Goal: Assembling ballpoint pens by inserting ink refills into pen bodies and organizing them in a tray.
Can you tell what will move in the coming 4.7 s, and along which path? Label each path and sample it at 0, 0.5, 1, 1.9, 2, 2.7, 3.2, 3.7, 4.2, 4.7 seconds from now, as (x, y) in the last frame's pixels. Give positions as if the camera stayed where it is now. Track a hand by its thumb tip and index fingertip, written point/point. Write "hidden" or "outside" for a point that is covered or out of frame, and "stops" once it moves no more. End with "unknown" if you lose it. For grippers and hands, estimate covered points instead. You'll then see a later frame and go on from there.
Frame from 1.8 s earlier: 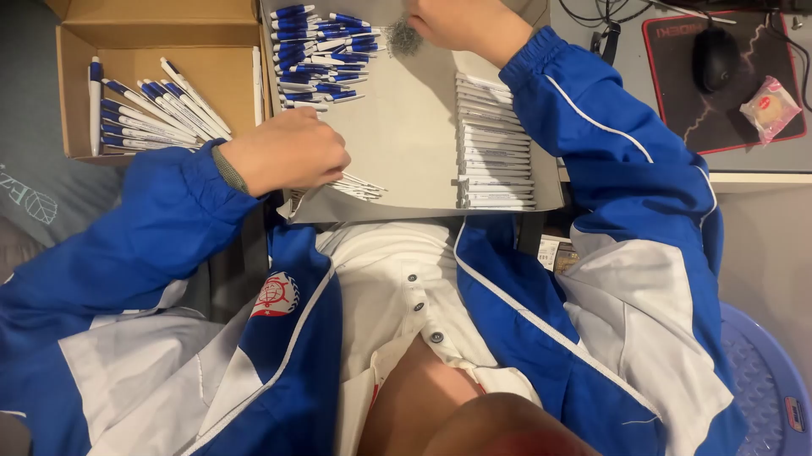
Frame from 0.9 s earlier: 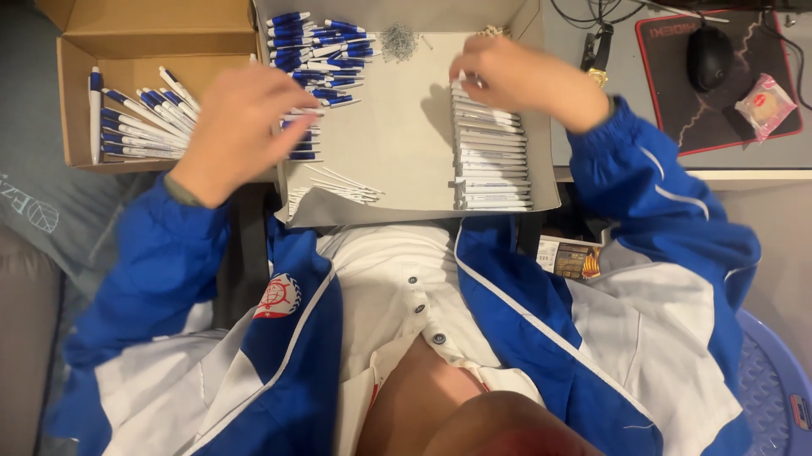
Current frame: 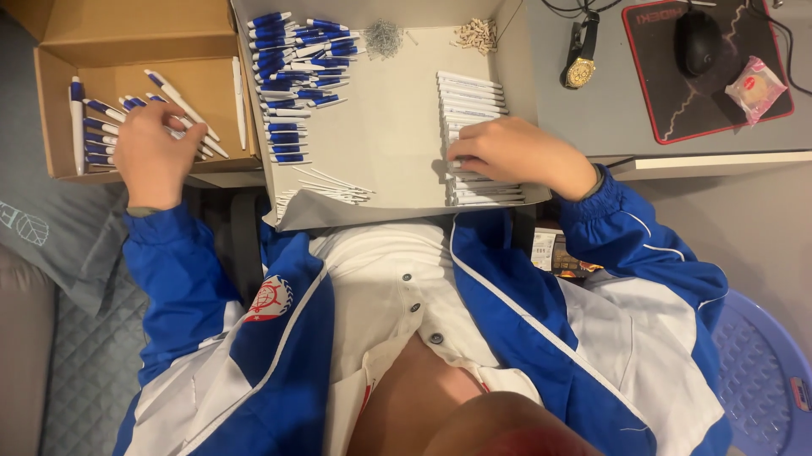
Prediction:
white ballpoint pen with blue top: (193, 129) (195, 126) (199, 125) (202, 125) (202, 124) (201, 124) (203, 120) (186, 99) (187, 19) (383, 95)
white ballpoint pen with blue top: (183, 105) (186, 103) (186, 101) (186, 102) (186, 101) (186, 100) (190, 95) (195, 92) (187, 89) (187, 89)
left hand: (198, 127)/(184, 119) (207, 127)/(196, 126) (202, 124)/(197, 125) (217, 121)/(202, 125) (211, 119)/(200, 122) (223, 121)/(200, 124) (213, 117)/(198, 113) (183, 103)/(195, 88) (212, 65)/outside (388, 174)/(396, 76)
right hand: (463, 164)/(454, 162) (466, 170)/(462, 169) (466, 173)/(468, 170) (460, 169)/(462, 170) (461, 166)/(461, 170) (458, 165)/(457, 168) (457, 164)/(455, 168) (458, 162)/(455, 167) (456, 159)/(448, 151) (458, 150)/(442, 116)

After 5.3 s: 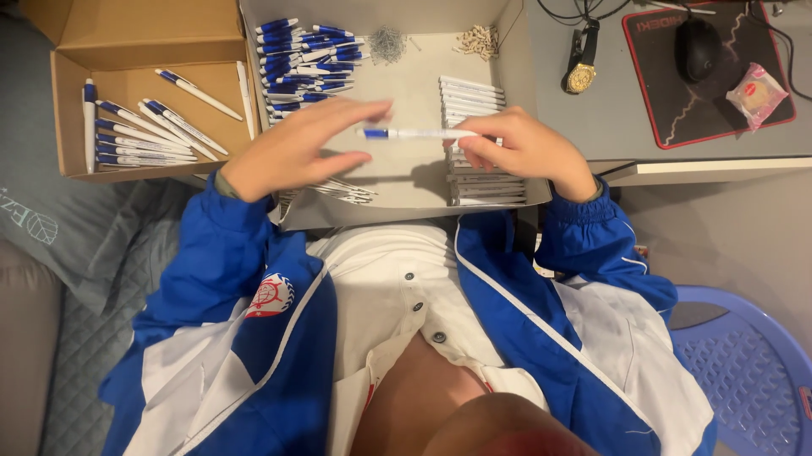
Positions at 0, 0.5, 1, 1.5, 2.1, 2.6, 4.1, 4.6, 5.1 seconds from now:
left hand: (369, 158)/(393, 105) (365, 152)/(373, 137) (365, 146)/(374, 143) (363, 145)/(374, 146) (368, 147)/(373, 134) (368, 147)/(380, 135) (371, 149)/(384, 145) (371, 149)/(385, 146) (369, 149)/(383, 152)
right hand: (460, 137)/(453, 154) (455, 143)/(468, 168) (457, 137)/(458, 157) (460, 137)/(458, 151) (457, 133)/(469, 156) (456, 134)/(472, 159) (457, 135)/(465, 154) stops

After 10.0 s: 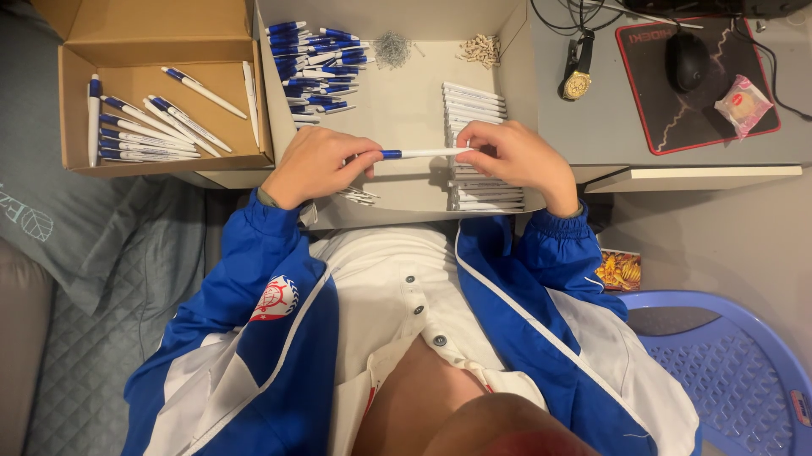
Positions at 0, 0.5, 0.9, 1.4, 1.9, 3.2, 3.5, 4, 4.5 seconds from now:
left hand: (374, 152)/(378, 164) (381, 158)/(390, 146) (380, 162)/(386, 145) (378, 158)/(385, 148) (375, 153)/(382, 151) (380, 160)/(387, 148) (377, 163)/(384, 150) (373, 161)/(380, 160) (375, 158)/(383, 160)
right hand: (461, 153)/(463, 149) (460, 149)/(462, 152) (461, 142)/(468, 162) (458, 142)/(474, 165) (460, 146)/(465, 159) (461, 148)/(463, 153) (459, 142)/(468, 160) stops

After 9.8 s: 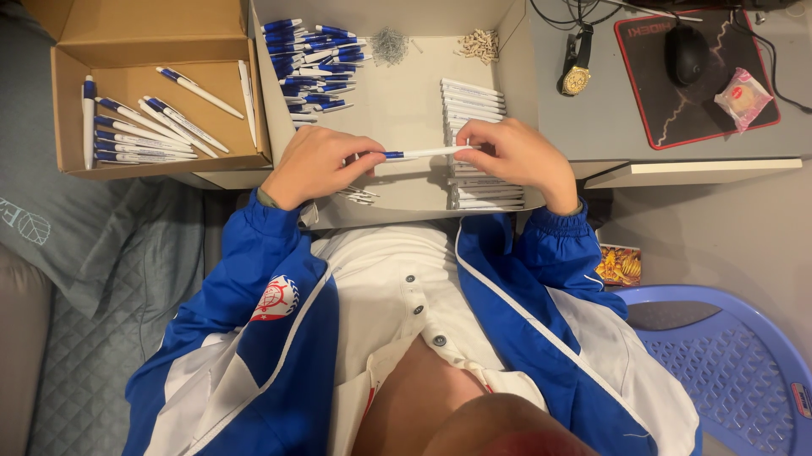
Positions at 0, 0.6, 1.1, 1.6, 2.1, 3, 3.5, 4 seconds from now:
left hand: (376, 152)/(381, 157) (374, 161)/(380, 156) (377, 156)/(376, 165) (377, 154)/(371, 170) (380, 152)/(371, 172) (378, 156)/(381, 152) (374, 148)/(378, 159) (371, 138)/(375, 157)
right hand: (460, 151)/(464, 148) (461, 139)/(473, 161) (463, 141)/(466, 156) (461, 145)/(465, 151) stops

